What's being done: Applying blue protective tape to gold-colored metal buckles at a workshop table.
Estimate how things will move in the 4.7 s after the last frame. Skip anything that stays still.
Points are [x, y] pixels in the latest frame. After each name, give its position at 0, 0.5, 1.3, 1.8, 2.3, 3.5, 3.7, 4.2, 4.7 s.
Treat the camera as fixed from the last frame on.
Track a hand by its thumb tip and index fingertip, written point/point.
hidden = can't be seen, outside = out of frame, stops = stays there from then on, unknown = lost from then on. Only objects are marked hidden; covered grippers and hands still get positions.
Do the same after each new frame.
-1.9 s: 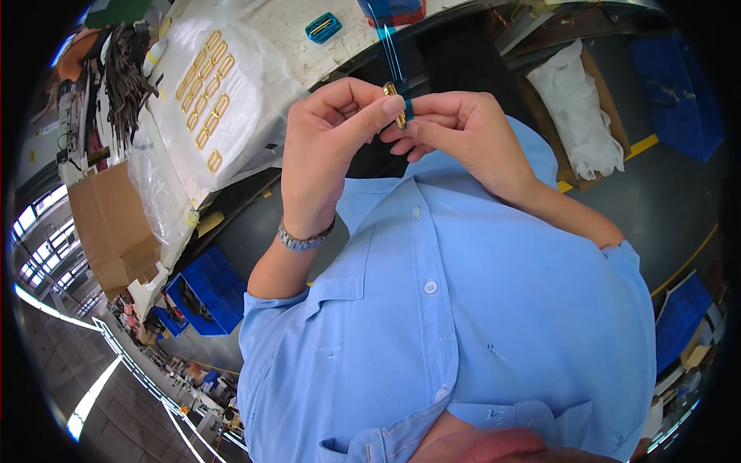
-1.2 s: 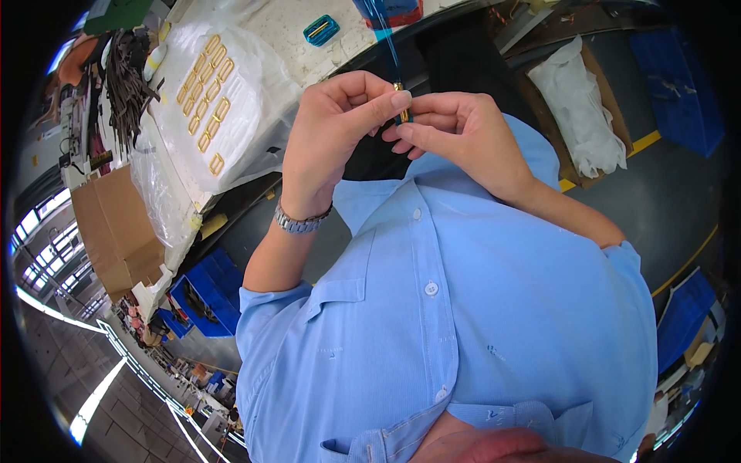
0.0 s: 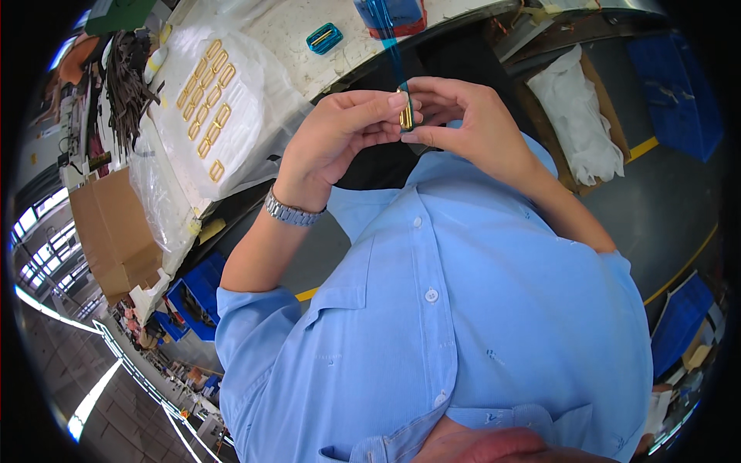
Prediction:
gold metal buckle: [406, 111] [404, 101] [405, 87] [397, 98] [400, 85] [384, 54] [382, 49] [386, 45] [384, 43]
blue protective tape strip: [395, 61] [395, 55] [393, 47] [386, 51] [391, 48] [382, 21] [379, 15] stops
left hand: [391, 95]/[407, 103] [401, 79]/[406, 101] [398, 116]/[393, 98] [397, 117]/[392, 113] [395, 102]/[393, 93] [383, 41]/[364, 59] [381, 34]/[362, 53] [382, 29]/[372, 42] [382, 23]/[370, 37]
right hand: [413, 134]/[408, 93] [403, 124]/[393, 74] [401, 107]/[390, 78] [391, 122]/[382, 83] [397, 102]/[387, 77] [386, 76]/[373, 38] [384, 68]/[374, 29] [384, 61]/[384, 24] [382, 60]/[381, 26]

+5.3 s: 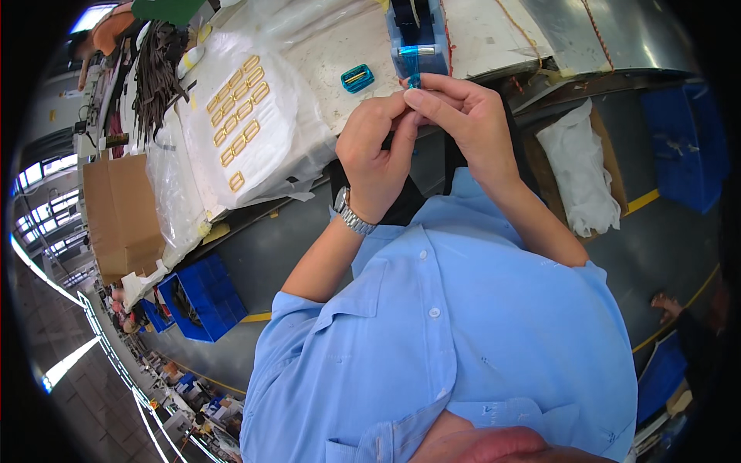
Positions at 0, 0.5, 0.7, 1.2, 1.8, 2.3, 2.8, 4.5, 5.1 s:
gold metal buckle: [413, 83] [415, 82] [415, 89] [415, 103] [417, 131] [408, 151] [357, 81] [358, 73] [358, 73]
left hand: [414, 114]/[411, 101] [418, 105]/[417, 101] [416, 96]/[418, 93] [417, 111]/[422, 111] [408, 133]/[418, 137] [397, 165]/[402, 133] [359, 99]/[347, 75] [387, 216]/[393, 217] [239, 175]/[235, 176]
right hand: [414, 98]/[408, 82] [419, 86]/[410, 83] [422, 79]/[410, 87] [432, 104]/[422, 107] [428, 127]/[422, 115] [407, 136]/[401, 139] [409, 116]/[398, 109] [526, 149]/[524, 152] [544, 116]/[537, 116]

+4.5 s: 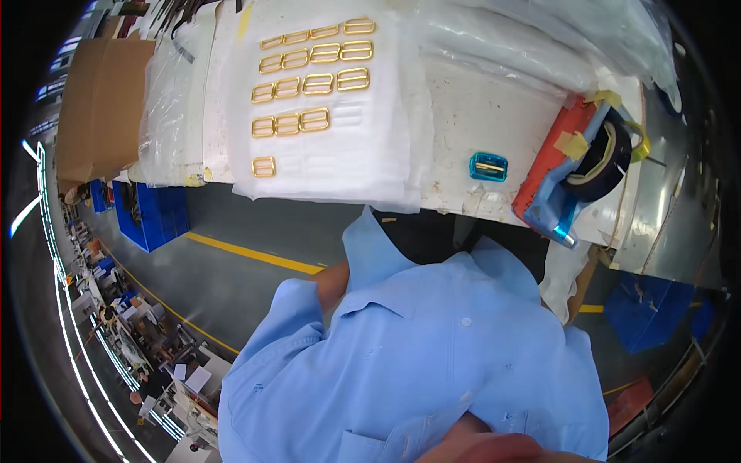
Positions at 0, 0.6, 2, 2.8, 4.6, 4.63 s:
gold metal buckle: [264, 167] hidden [523, 232] [522, 267] [530, 237] [530, 237]
blue protective tape strip: [560, 234] [560, 234] [568, 229] [552, 267] [561, 250] [562, 250]
left hand: [383, 225]/[387, 226] [271, 155]/[264, 154] [519, 229]/[521, 219] [523, 261]/[520, 256] [536, 216]/[531, 213] [538, 218]/[531, 216]
right hand: [531, 233]/[526, 232] [570, 245]/[565, 240] [572, 204]/[569, 208] [533, 267]/[516, 267] [515, 260]/[533, 223] [515, 260]/[534, 224]

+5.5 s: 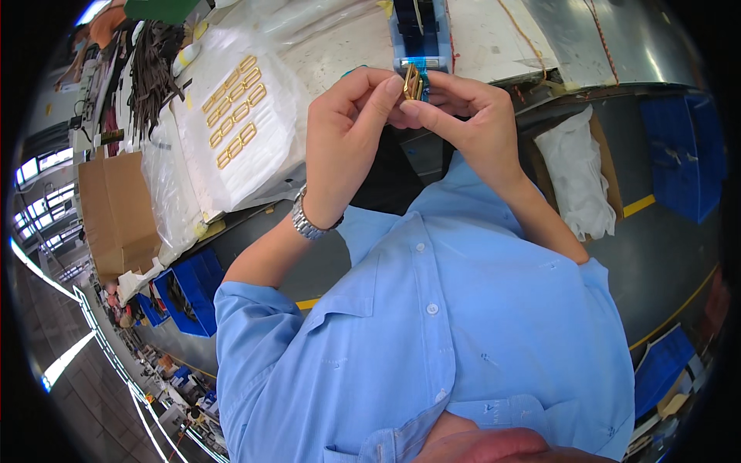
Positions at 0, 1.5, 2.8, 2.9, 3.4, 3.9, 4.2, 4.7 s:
gold metal buckle: [413, 84] [413, 92] [407, 89] [408, 88] [412, 85] [422, 107] [411, 107] [410, 90]
left hand: [406, 90]/[410, 92] [411, 96]/[413, 98] [401, 72]/[395, 92] [404, 72]/[395, 96] [414, 114]/[407, 104] [422, 129]/[419, 126] [415, 122]/[412, 116] [411, 102]/[414, 101]
right hand: [410, 109]/[407, 79] [423, 117]/[409, 88] [407, 109]/[401, 85] [409, 108]/[404, 88] [413, 104]/[405, 89] [422, 121]/[415, 114] [427, 109]/[413, 104] [427, 113]/[417, 81]

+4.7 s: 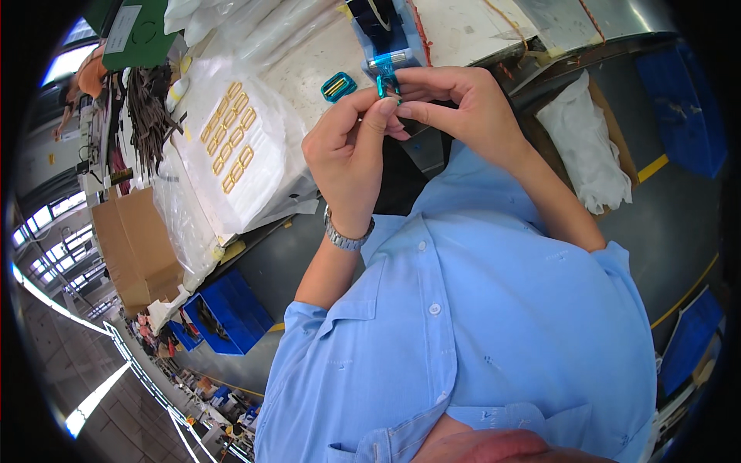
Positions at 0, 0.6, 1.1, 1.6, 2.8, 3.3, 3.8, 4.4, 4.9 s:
gold metal buckle: [388, 88] [395, 85] [415, 152] [384, 135] [339, 82] stops
gold metal buckle: [245, 156] [245, 156] [245, 156] [245, 156] [244, 156] [247, 152] [295, 100] [401, 139] [406, 138]
blue protective tape strip: [384, 67] [385, 59] [385, 59] [385, 59] [385, 59] [384, 56] [380, 59] [396, 93] [395, 91]
left hand: [388, 100]/[392, 99] [386, 86]/[393, 92] [404, 141]/[409, 155] [396, 153]/[377, 121] [245, 153]/[243, 153] [250, 156]/[247, 153] [292, 108]/[297, 99] [397, 140]/[399, 134] [403, 137]/[403, 136]
right hand: [408, 108]/[394, 77] [400, 103]/[393, 89] [427, 142]/[417, 137] [395, 121]/[390, 132] [450, 21]/[439, 27] [395, 44]/[398, 44] [402, 57]/[398, 58] [424, 151]/[416, 147] [417, 159]/[403, 145]

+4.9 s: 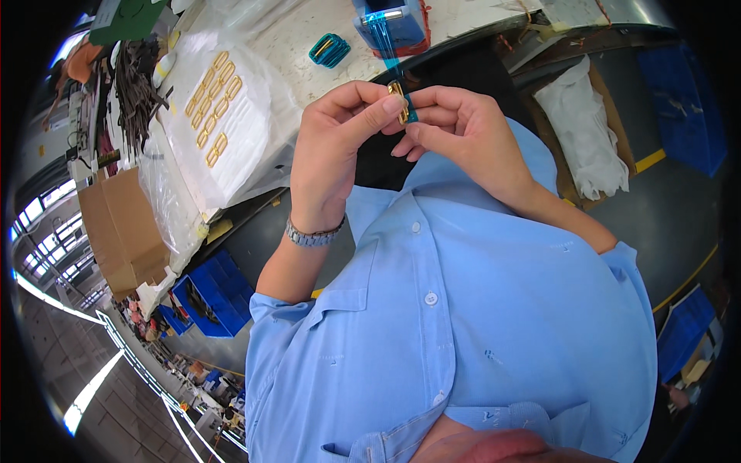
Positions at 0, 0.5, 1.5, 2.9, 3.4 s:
gold metal buckle: [398, 102] [402, 95] [395, 85] [386, 73] [381, 50]
blue protective tape strip: [388, 52] [390, 54] [384, 42] [379, 39] [378, 27]
left hand: [395, 101]/[395, 101] [403, 91]/[404, 84] [389, 60]/[398, 77] [384, 91]/[383, 89] [384, 53]/[384, 69]
right hand: [410, 124]/[395, 111] [408, 117]/[399, 102] [393, 108]/[385, 60] [390, 101]/[380, 89] [387, 69]/[379, 54]

